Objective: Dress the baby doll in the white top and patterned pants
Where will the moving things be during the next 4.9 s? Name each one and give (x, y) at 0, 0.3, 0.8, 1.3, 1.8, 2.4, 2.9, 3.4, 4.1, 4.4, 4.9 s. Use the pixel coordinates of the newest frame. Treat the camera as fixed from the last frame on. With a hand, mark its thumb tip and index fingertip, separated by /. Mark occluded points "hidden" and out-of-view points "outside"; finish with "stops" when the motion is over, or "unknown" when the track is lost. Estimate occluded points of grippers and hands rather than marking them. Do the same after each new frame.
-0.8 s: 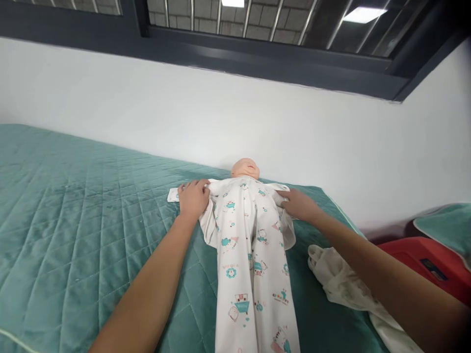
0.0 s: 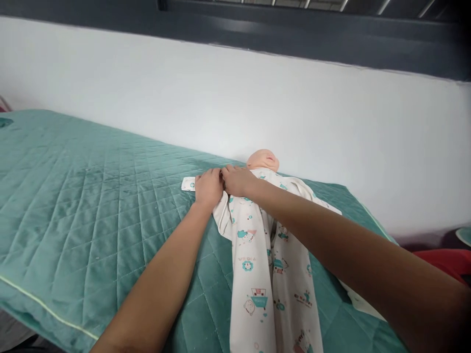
baby doll: (261, 176) (264, 180) (277, 190) (276, 192) (270, 194) (265, 187) (265, 187) (265, 187) (259, 183) (256, 179) (248, 181)
white top with teal-print cuffs: (222, 215) (223, 216) (230, 214) (230, 215) (228, 217) (229, 218) (315, 230) (317, 228) (318, 228) (316, 227) (309, 230)
left hand: (220, 176)/(221, 173) (218, 176)/(220, 170) (213, 184)/(219, 179) (211, 183)/(214, 179) (213, 185)/(218, 176) (210, 185)/(215, 176) (210, 188)/(212, 177) (286, 188)/(289, 186) (296, 201)/(297, 192) (291, 196)/(294, 188) (304, 204)/(300, 199)
right hand: (224, 184)/(223, 176) (225, 185)/(223, 176) (246, 177)/(238, 172) (242, 180)/(236, 173) (251, 175)/(250, 171) (310, 202)/(298, 188) (308, 198)/(305, 189) (312, 196)/(305, 192) (321, 200)/(313, 194) (324, 202)/(314, 195) (318, 202)/(311, 199)

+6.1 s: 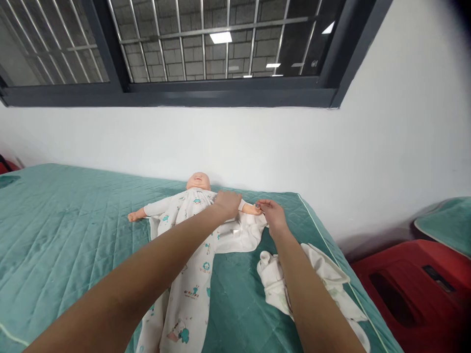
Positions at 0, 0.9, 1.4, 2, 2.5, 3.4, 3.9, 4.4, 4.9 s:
baby doll: (193, 201) (210, 206) stops
white pants with teal prints: (187, 275) (187, 275) (187, 275) (193, 252) (190, 261) (191, 279) (190, 286) (190, 289) (190, 282)
left hand: (238, 209)/(238, 201) (180, 207)/(184, 202) (197, 189)/(197, 187) (196, 200)/(197, 202) (202, 206)/(197, 214) (177, 243)/(177, 245) (176, 240)/(177, 241) (176, 241)/(178, 240) (178, 231)/(182, 218)
right hand: (259, 202)/(259, 203) (225, 211)/(224, 209) (226, 211)/(226, 212) (223, 207)/(226, 206) (201, 223)/(210, 211) (212, 223)/(218, 226) (213, 244)/(217, 242) (211, 250)/(222, 252) (214, 254)/(218, 251)

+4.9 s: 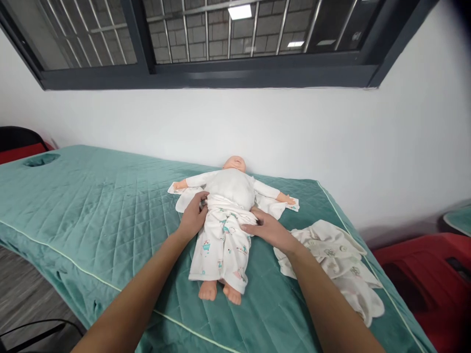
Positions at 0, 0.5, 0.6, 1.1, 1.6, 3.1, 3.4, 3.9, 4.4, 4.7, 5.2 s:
white pants with teal prints: (223, 243) (225, 237) (225, 240) (225, 240) (222, 245) (200, 326) (185, 338) hidden hidden (49, 337) (172, 244)
left hand: (206, 205)/(209, 194) (207, 210)/(211, 205) (204, 221)/(208, 217) (208, 229)/(207, 222) (203, 236)/(202, 236) outside/(139, 314) unknown
right hand: (242, 224)/(244, 223) (240, 225)/(241, 216) (241, 223)/(244, 219) (243, 228)/(251, 235) (231, 253)/(237, 256) outside unknown

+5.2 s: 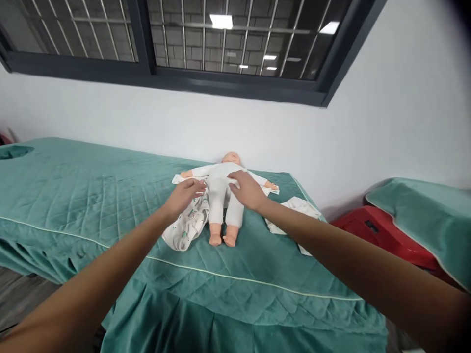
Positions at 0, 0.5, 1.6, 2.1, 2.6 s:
baby doll: (226, 182) (229, 183) (157, 168) stops
white pants with teal prints: (187, 222) (187, 222) (187, 222) (187, 222) (213, 222)
white top with teal-print cuffs: (261, 188) (261, 188) (261, 188) (261, 188) (229, 191)
left hand: (210, 182)/(207, 188) (227, 179)/(227, 182) (146, 168)/(153, 175) (140, 173)/(142, 165) (200, 209)/(208, 204)
right hand: (230, 183)/(227, 177) (230, 160)/(240, 159) (165, 150)/(169, 151) (197, 158)/(203, 162) (232, 179)/(230, 179)

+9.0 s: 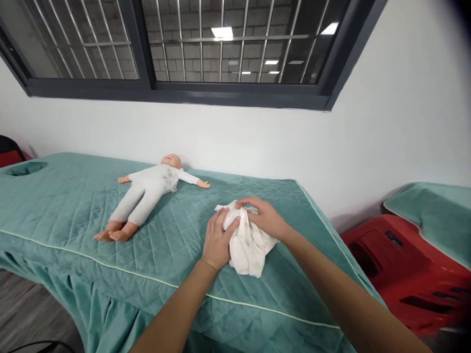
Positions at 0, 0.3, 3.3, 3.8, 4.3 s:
cream-white baby top: (248, 240) (245, 238) (209, 224) (212, 225) (219, 224)
crumpled cream baby pants: (228, 212) (232, 213) (324, 254) (311, 247) (320, 256)
left hand: (235, 233)/(237, 219) (231, 230)/(232, 226) (182, 238)/(184, 229) (187, 204)/(188, 207) unknown
right hand: (244, 213)/(237, 206) (248, 220)/(251, 226) (335, 253)/(328, 236) (304, 248)/(313, 224) (241, 208)/(241, 194)

